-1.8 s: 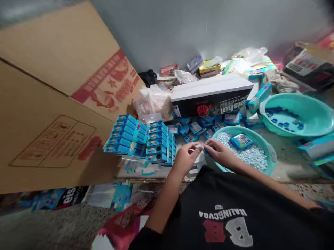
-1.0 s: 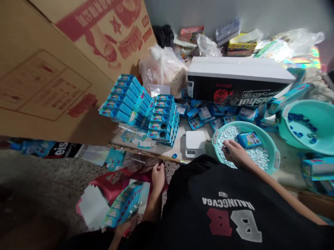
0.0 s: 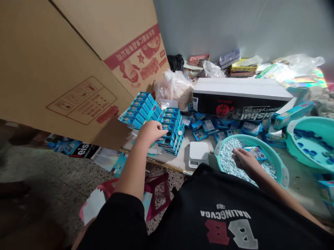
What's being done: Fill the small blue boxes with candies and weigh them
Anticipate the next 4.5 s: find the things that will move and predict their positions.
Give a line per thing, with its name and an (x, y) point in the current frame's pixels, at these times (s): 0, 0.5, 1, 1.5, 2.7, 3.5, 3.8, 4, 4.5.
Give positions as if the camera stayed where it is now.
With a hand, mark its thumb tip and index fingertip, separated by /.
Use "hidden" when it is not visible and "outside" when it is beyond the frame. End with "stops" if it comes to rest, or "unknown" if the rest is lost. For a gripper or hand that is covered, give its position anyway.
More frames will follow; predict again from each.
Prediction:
left hand: (166, 132)/(158, 135) (199, 141)/(198, 141) (204, 129)/(201, 127) (178, 131)/(179, 129) (174, 141)/(172, 136) (172, 141)/(173, 141) (166, 142)/(156, 132) (167, 137)/(159, 127) (164, 143)/(152, 137)
right hand: (230, 148)/(235, 154) (248, 158)/(251, 165) (266, 177)/(267, 190) (251, 162)/(253, 170) (243, 159)/(244, 162) (212, 136)/(212, 144) (232, 139)/(232, 146) (239, 142)/(239, 149) (251, 159)/(249, 163)

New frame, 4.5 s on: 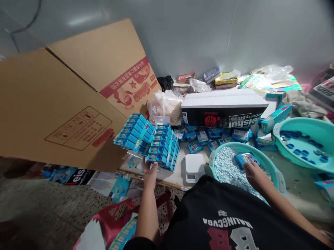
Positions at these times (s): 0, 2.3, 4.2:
stack of filled blue display trays: (162, 147) (113, 126) (81, 104)
right hand: (244, 167)/(243, 170) (119, 106)/(127, 112) unknown

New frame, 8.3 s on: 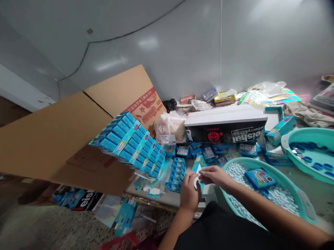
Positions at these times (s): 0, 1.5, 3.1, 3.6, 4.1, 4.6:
empty blue display tray: (198, 171) (176, 166) stops
small blue round cap: (268, 197) (268, 197) (275, 188) outside hidden hidden
left hand: (195, 182)/(198, 175) (198, 208)/(202, 206) unknown
right hand: (199, 174)/(199, 176) (251, 209)/(252, 204) (275, 191)/(274, 191) outside (282, 191)/(274, 186) (254, 216)/(260, 193)

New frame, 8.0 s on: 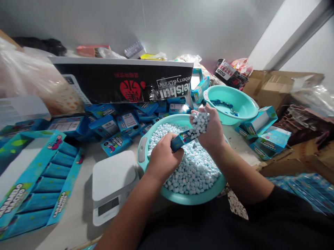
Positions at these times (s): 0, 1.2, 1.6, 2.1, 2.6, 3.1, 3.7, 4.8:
small blue candy box: (183, 140) (182, 141) (175, 139) (176, 141) (178, 139) (180, 140) (178, 138) (182, 141)
left hand: (178, 149)/(179, 145) (188, 146)/(185, 132) (184, 143)/(179, 131) (184, 143)/(180, 131) (184, 143)/(180, 131) (186, 144)/(182, 132) (183, 142)/(177, 130) (187, 147)/(184, 132)
right hand: (206, 104)/(201, 111) (202, 105)/(195, 122) (183, 129)/(180, 130) (186, 133)/(182, 134) (191, 131)/(188, 129) (188, 131)/(189, 136) (187, 174)/(185, 151) (195, 112)/(197, 113)

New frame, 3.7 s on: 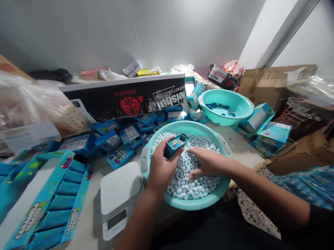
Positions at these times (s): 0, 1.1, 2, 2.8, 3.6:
small blue candy box: (176, 144) (180, 147) (178, 148) (175, 146) (130, 158)
left hand: (181, 148)/(175, 137) (186, 152)/(182, 139) (185, 152)/(181, 139) (182, 151)/(177, 138) (138, 162)/(121, 155)
right hand: (190, 179)/(186, 157) (189, 120)/(191, 120) (195, 116)/(189, 133) (187, 152)/(182, 150) (187, 158)/(185, 152)

